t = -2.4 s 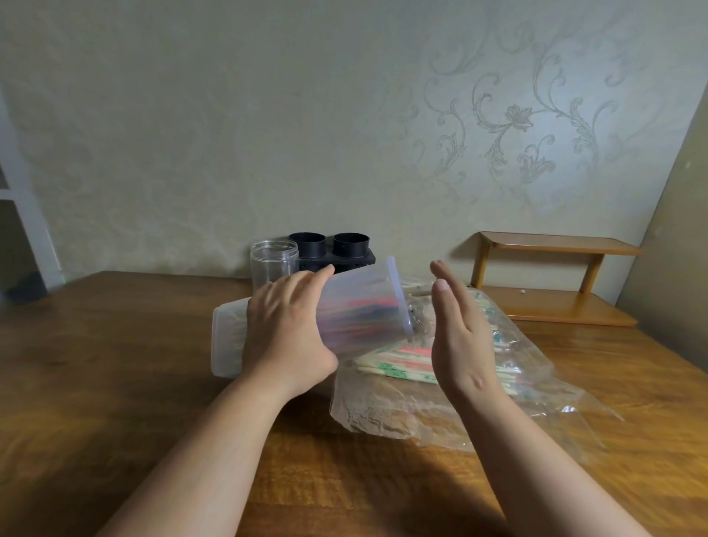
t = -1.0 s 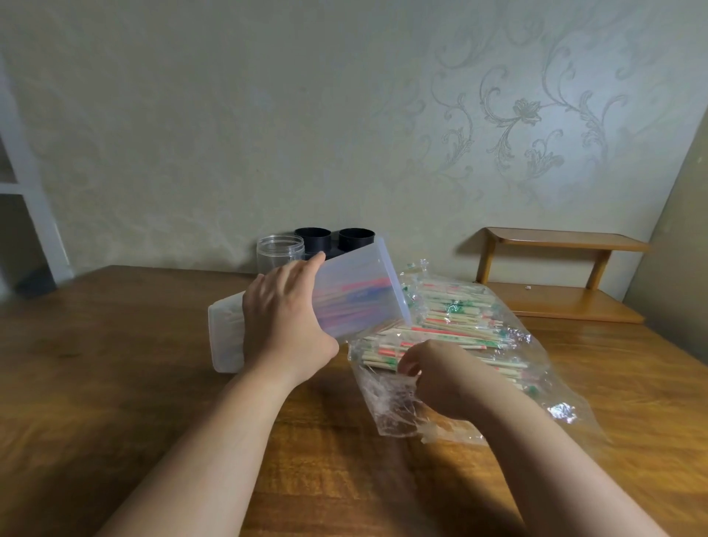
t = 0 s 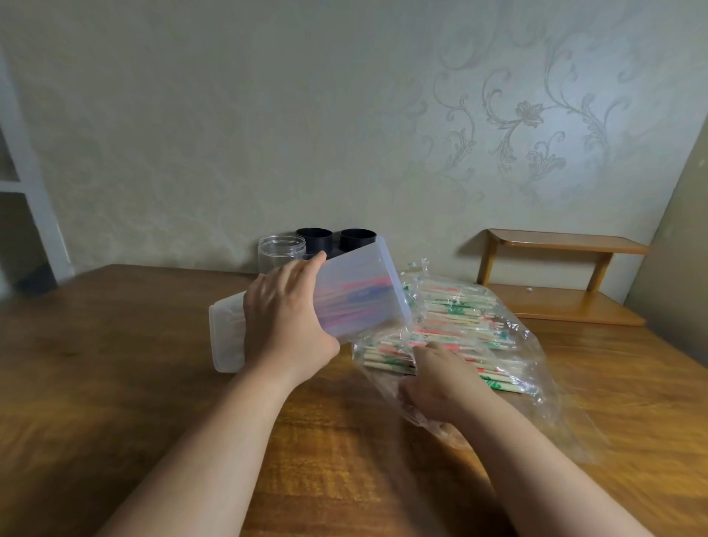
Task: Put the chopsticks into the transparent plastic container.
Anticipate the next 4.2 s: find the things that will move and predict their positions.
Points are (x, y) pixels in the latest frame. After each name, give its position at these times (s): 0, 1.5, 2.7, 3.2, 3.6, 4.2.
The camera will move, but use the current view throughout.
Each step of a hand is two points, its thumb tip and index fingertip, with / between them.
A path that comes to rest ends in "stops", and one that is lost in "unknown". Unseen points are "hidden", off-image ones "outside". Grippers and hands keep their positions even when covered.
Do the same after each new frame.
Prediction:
bunch of wrapped chopsticks: (442, 371) (464, 385) (492, 350) (471, 309) (480, 289) (455, 300)
left hand: (329, 337)/(319, 251) (331, 338)/(320, 252) (329, 335)/(313, 249) (321, 333)/(315, 245) (325, 337)/(328, 256) (326, 347)/(334, 262)
right hand: (413, 378)/(411, 367) (404, 382)/(412, 377) (412, 332)/(431, 337) (443, 286)/(449, 292) (470, 268)/(465, 274) (427, 279)/(429, 290)

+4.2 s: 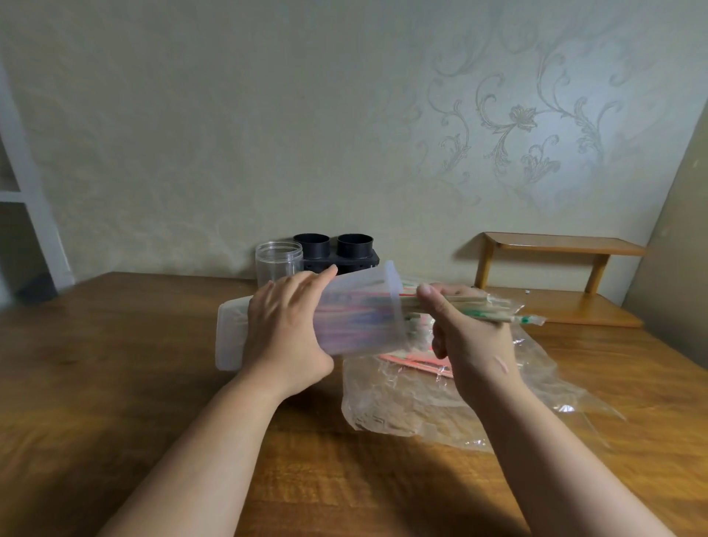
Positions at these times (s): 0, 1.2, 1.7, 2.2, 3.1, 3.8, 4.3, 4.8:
translucent plastic container: (312, 320) (312, 322) (313, 323) (306, 313) (304, 291) (303, 301) (301, 304) (299, 305)
bunch of wrapped chopsticks: (448, 304) (356, 303) (333, 309) hidden hidden hidden hidden hidden
bunch of wrapped chopsticks: hidden hidden hidden hidden (455, 368) (446, 370) (458, 384) (476, 362)
left hand: (322, 353)/(329, 268) (328, 346)/(323, 257) (328, 348)/(326, 265) (326, 342)/(317, 255) (327, 325)/(271, 232) (330, 332)/(286, 238) (328, 334)/(290, 248) (324, 334)/(290, 249)
right hand: (420, 284)/(423, 295) (446, 287)/(435, 261) (409, 300)/(397, 273) (422, 324)/(413, 340) (387, 388)/(408, 394) (422, 369)/(414, 356) (417, 371)/(413, 365) (415, 339)/(424, 343)

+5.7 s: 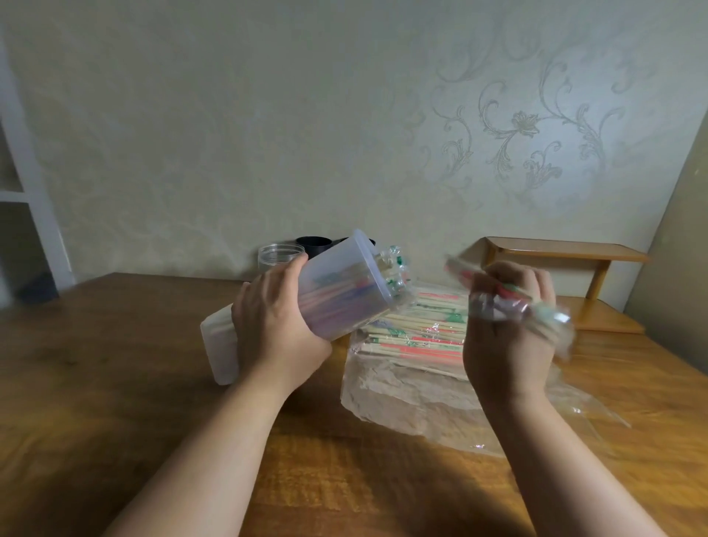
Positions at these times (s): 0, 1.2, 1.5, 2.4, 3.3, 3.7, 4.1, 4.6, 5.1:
translucent plastic container: (299, 311) (315, 321) (317, 321) (315, 320) (305, 314) stops
bunch of wrapped chopsticks: (507, 299) (440, 302) (389, 305) (343, 315) hidden hidden hidden hidden hidden
left hand: (325, 339)/(300, 255) (334, 352)/(330, 269) (334, 352)/(332, 269) (333, 347)/(329, 265) (327, 340)/(308, 254) stops
right hand: (488, 278)/(481, 273) (431, 285)/(421, 310) (475, 277)/(471, 258) (411, 304)/(415, 266) (417, 341)/(413, 372) (415, 367)/(414, 398) (406, 383)/(399, 377) (388, 383)/(394, 363) (433, 372)/(416, 365)

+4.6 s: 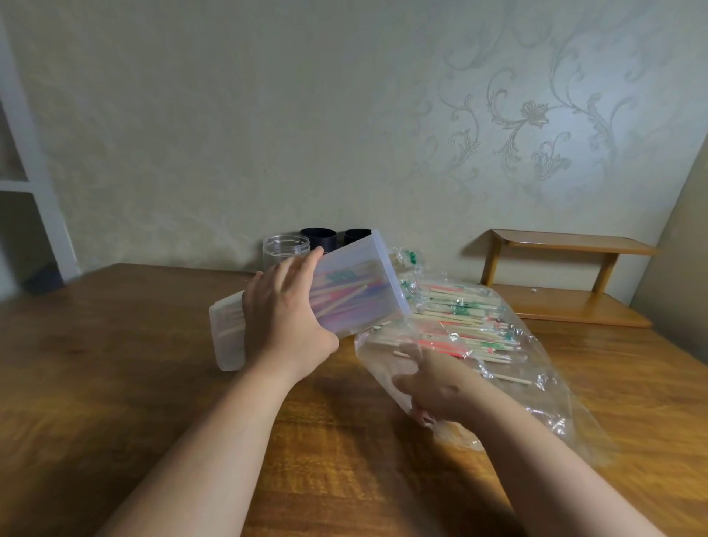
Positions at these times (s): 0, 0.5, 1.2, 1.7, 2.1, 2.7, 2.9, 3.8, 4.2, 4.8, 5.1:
bunch of wrapped chopsticks: (442, 357) (441, 355) (442, 356) (443, 357) (439, 357) (462, 387) (465, 398) (482, 331) (486, 310) (495, 287) (514, 293)
left hand: (333, 331)/(315, 243) (334, 332)/(316, 243) (335, 333)/(317, 244) (334, 334)/(316, 245) (336, 334)/(316, 245) (335, 334)/(317, 246) (335, 334)/(317, 245) (329, 329)/(311, 241) (329, 330)/(313, 243) (335, 336)/(324, 247) (336, 340)/(332, 254)
right hand: (393, 373)/(399, 355) (437, 364)/(420, 357) (407, 361)/(414, 344) (423, 361)/(430, 361) (415, 356)/(405, 355) (413, 373)/(416, 376) (417, 375)/(417, 371) (423, 332)/(441, 341) (453, 282)/(456, 309) (492, 258)/(470, 261) (529, 261)/(494, 268)

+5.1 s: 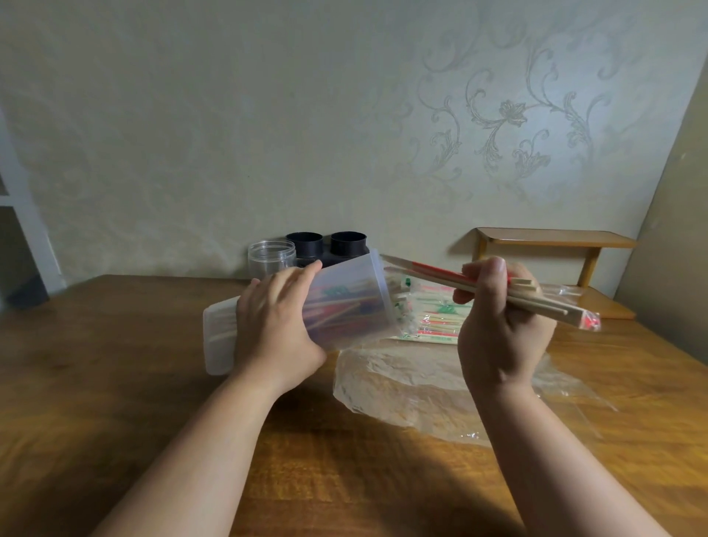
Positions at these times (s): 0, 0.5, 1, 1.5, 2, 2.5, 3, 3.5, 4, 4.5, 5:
translucent plastic container: (301, 316) (301, 318) (314, 320) (310, 319) (308, 317) (295, 306) stops
bunch of wrapped chopsticks: (487, 291) (465, 296) (407, 294) (348, 302) (328, 306) hidden hidden hidden hidden hidden hidden
left hand: (321, 344)/(314, 259) (317, 347)/(318, 265) (329, 354)/(333, 268) (328, 352)/(329, 268) (322, 348)/(324, 264) (318, 336)/(293, 248) (316, 331)/(283, 246) stops
right hand: (502, 260)/(470, 268) (466, 261)/(441, 281) (438, 283)/(416, 283) (433, 283)/(423, 262) (411, 288)/(398, 264) (436, 300)/(424, 310) (415, 345)/(417, 373) (409, 383)/(418, 387) (433, 366)/(435, 357) (404, 367)/(429, 390) (412, 367)/(420, 402)

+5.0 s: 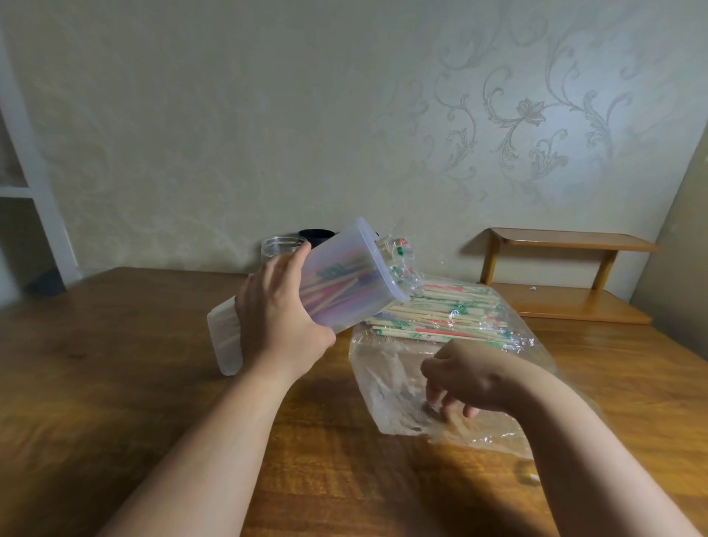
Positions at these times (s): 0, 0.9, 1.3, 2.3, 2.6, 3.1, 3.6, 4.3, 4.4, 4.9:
clear plastic bag of chopsticks: (461, 363) (463, 361) (462, 361) (458, 359) (460, 358) (464, 357) (468, 346) (459, 364) stops
bunch of wrapped chopsticks: hidden hidden (444, 336) (446, 353) (466, 372) (495, 376) (484, 350) (499, 304) (512, 302) (503, 303)
left hand: (329, 329)/(302, 242) (329, 330)/(302, 241) (335, 329)/(304, 244) (335, 328)/(305, 243) (334, 329)/(305, 243) (336, 331)/(308, 245) (330, 327)/(300, 241) (320, 328)/(301, 239) (322, 330)/(301, 238) (331, 331)/(327, 256)
right hand: (426, 367)/(433, 401) (404, 328)/(402, 373) (387, 361)/(383, 328) (418, 348)/(407, 348) (413, 360)/(411, 355) (408, 374)/(429, 365) (399, 330)/(432, 328) (475, 261)/(469, 281) (491, 259)/(474, 273) (509, 257)/(463, 278)

